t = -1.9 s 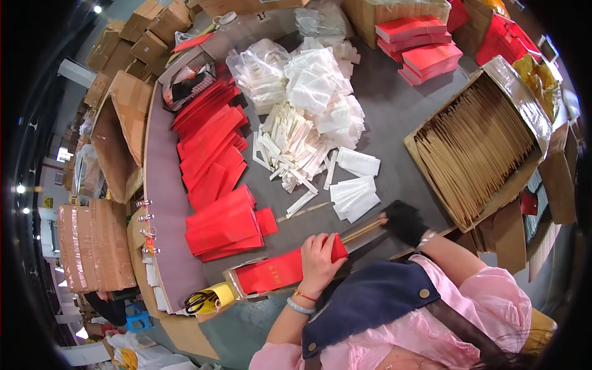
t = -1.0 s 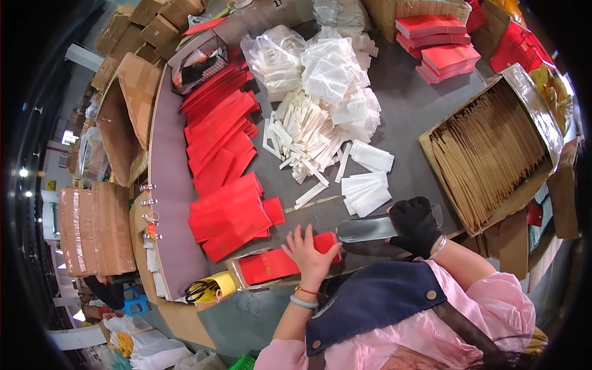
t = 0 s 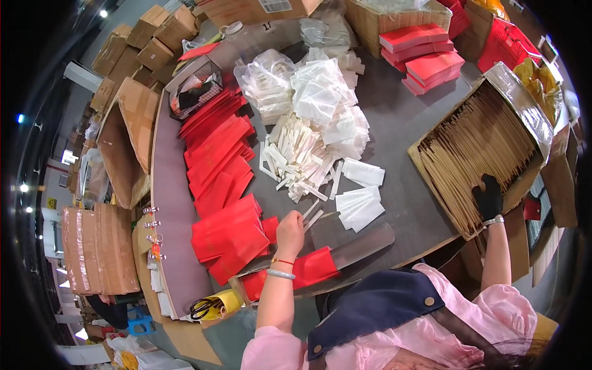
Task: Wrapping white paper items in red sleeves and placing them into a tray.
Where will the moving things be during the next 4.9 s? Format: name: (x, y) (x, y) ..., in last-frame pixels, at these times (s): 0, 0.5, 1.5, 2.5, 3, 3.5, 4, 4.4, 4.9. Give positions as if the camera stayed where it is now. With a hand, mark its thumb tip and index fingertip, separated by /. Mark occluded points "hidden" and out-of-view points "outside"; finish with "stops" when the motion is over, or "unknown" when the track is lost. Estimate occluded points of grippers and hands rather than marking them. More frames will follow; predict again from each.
flat metal guide blade: (363, 247) (363, 247) (363, 247) (357, 248) (358, 240) (358, 233) (356, 237) stops
thin white toothpick packet: (313, 220) (325, 217) hidden hidden hidden hidden hidden hidden hidden
left hand: (303, 219)/(301, 217) (321, 222)/(318, 222) (344, 262)/(340, 244) (338, 268)/(344, 251) (294, 229)/(289, 218) (317, 217)/(313, 204) (317, 267)/(317, 252) (321, 260)/(317, 251) (328, 259)/(322, 253)
right hand: (474, 186)/(480, 176) (475, 185)/(478, 181) (426, 212)/(420, 204) (362, 257)/(358, 238) (371, 245)/(378, 226) (367, 246)/(372, 222) (368, 250)/(370, 225) (370, 255)/(373, 228) (373, 251)/(374, 227)

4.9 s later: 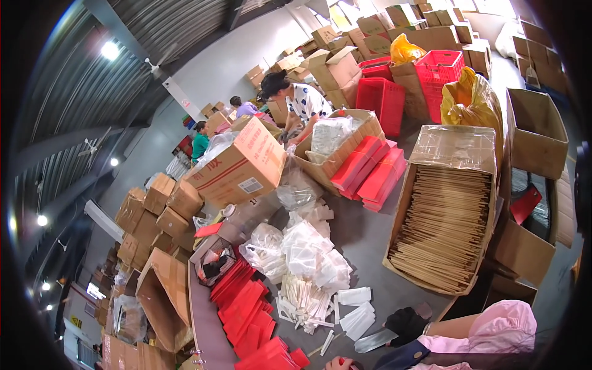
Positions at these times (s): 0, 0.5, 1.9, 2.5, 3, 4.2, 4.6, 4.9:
left hand: (354, 366)/(349, 363) (355, 364)/(350, 363) (358, 364)/(334, 361) (351, 366)/(333, 362) (350, 365)/(328, 361) (324, 338)/(322, 338) (354, 334)/(352, 333) (361, 332)/(357, 333)
right hand: (393, 346)/(387, 328) (399, 341)/(391, 324) (398, 343)/(390, 328) (392, 349)/(381, 333) (312, 292)/(299, 256) (453, 246)/(455, 237) (456, 241)/(457, 234) (444, 245)/(445, 240)

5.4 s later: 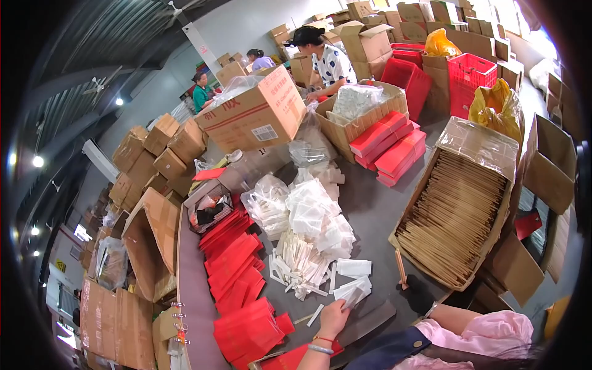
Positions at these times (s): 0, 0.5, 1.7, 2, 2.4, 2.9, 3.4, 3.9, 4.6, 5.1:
flat metal guide blade: (368, 323) (368, 323) (355, 321) (358, 314) (359, 313) (360, 316) (358, 319) (352, 325) (364, 320) (364, 320)
red paper sleeve: (296, 357) (297, 342) (295, 354) (284, 348) (254, 347) stops
red paper sleeve: hidden hidden hidden (278, 368) (295, 358) (290, 359) (287, 360) (279, 363) (325, 349) (325, 349)
pair of wooden chopsticks: (401, 268) (372, 284) hidden hidden hidden hidden hidden hidden hidden hidden
white folded napkin: (352, 296) (366, 323) hidden hidden hidden hidden hidden hidden hidden hidden
left hand: (351, 309)/(345, 303) (360, 333)/(356, 322) (351, 337)/(349, 321) (326, 339)/(329, 333) (344, 352)/(339, 333) (343, 335)/(320, 328) (341, 335)/(321, 329) (341, 334)/(319, 327) (318, 308)/(314, 308) (340, 299)/(337, 298)
right hand: (403, 286)/(402, 284) (403, 287)/(398, 284) (366, 325)/(360, 312) (382, 322)/(378, 305) (381, 317)/(380, 300) (381, 320)/(380, 300) (379, 322)/(376, 304) (363, 333)/(358, 315) (432, 252)/(437, 237) (450, 240)/(454, 237)

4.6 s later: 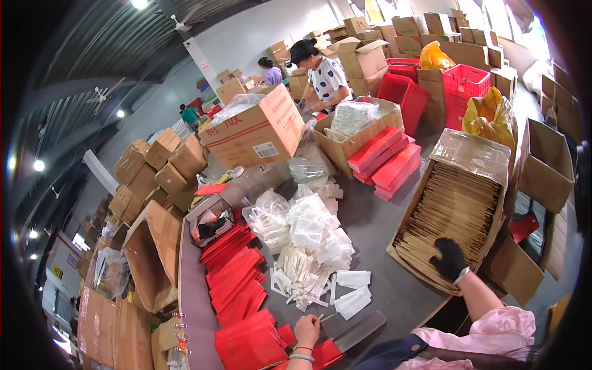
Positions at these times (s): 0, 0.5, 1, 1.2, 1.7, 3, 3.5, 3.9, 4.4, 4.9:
red paper sleeve: (322, 355) (322, 355) (322, 355) (322, 355) (322, 355) (301, 359) (297, 361) (303, 360) (277, 353) (258, 361)
red paper sleeve: hidden hidden hidden hidden hidden hidden hidden hidden (317, 358) (296, 364)
pair of wooden chopsticks: hidden hidden hidden (440, 219) (390, 275) (364, 302) (372, 331) (362, 331) hidden hidden
white folded napkin: hidden (355, 306) (358, 300) (357, 301) (352, 302) (364, 329) (361, 330) hidden hidden hidden
left hand: (319, 320)/(315, 320) (341, 311)/(338, 310) (355, 308)/(350, 309) (355, 312)/(349, 308) (351, 315)/(340, 306) (354, 339)/(350, 340) (347, 359)/(334, 341) (357, 349)/(345, 332) (315, 349)/(315, 341) (343, 348)/(317, 342)
right hand: (430, 261)/(435, 246) (448, 249)/(452, 246) (451, 245)/(453, 244) (455, 239)/(456, 235) (397, 289)/(395, 289) (397, 301)/(393, 297) (398, 315)/(393, 313) (372, 331)/(371, 325) (379, 330)/(374, 310) (384, 331)/(376, 310)

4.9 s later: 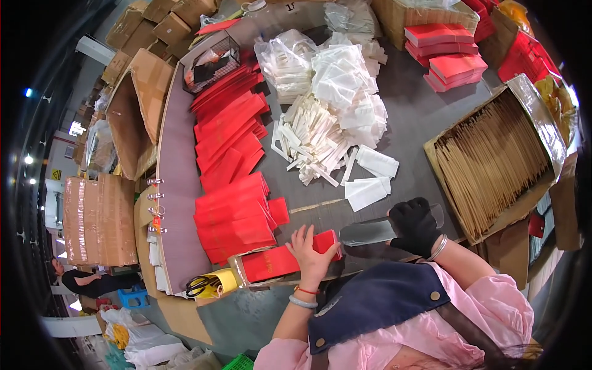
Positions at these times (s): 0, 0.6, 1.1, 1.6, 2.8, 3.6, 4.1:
flat metal guide blade: (372, 231) (370, 233) (370, 233) (370, 233) (370, 233) (374, 218) (371, 231)
red paper sleeve: (285, 260) (278, 266) (278, 266) (278, 266) (293, 260) (259, 233) (238, 237)
red paper sleeve: hidden hidden hidden hidden hidden (311, 252) (284, 261)
white folded napkin: (368, 198) (368, 198) (368, 198) (368, 198) (355, 238) hidden hidden
thin white toothpick packet: (350, 166) (348, 165) (337, 181) (346, 186) stops
left hand: (338, 246)/(312, 228) (347, 184)/(340, 180) (325, 192)/(320, 191) (318, 193)/(311, 195) (347, 258)/(340, 234) (303, 234)/(308, 228) (338, 245)/(307, 226)
right hand: (391, 244)/(391, 215) (405, 216)/(408, 195) (483, 190)/(489, 184) (484, 188)/(487, 183) (395, 228)/(389, 223) (391, 235)/(394, 210) (390, 243)/(388, 216)

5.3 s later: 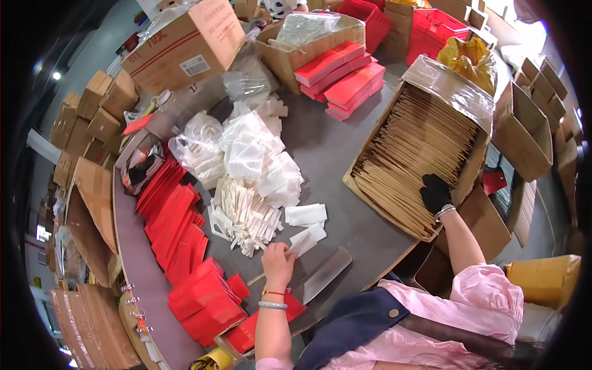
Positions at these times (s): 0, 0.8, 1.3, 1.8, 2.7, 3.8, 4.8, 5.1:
flat metal guide blade: (327, 274) (327, 274) (321, 274) (324, 262) (326, 271) stops
red paper sleeve: (253, 327) (260, 322) (262, 320) (211, 319) stops
red paper sleeve: hidden hidden hidden (252, 325) (252, 325) (252, 325) (273, 317) (257, 321)
white folded napkin: (302, 245) (318, 281) hidden hidden hidden hidden hidden hidden
white folded napkin: hidden (305, 238) (305, 238) (305, 238) (305, 238) (311, 234) (320, 276) (321, 278)
left hand: (294, 256)/(287, 250) (312, 303)/(294, 285) (311, 297)/(302, 277) (248, 296)/(239, 289) (270, 254)/(262, 257) (304, 243)/(297, 235) (310, 290)/(304, 280) (305, 301)/(290, 284)
right hand: (422, 189)/(424, 179) (343, 262)/(336, 257) (324, 280)/(316, 261) (345, 267)/(337, 242) (363, 207)/(362, 182) (414, 189)/(422, 174) (413, 194)/(414, 187) (361, 250)/(352, 244)

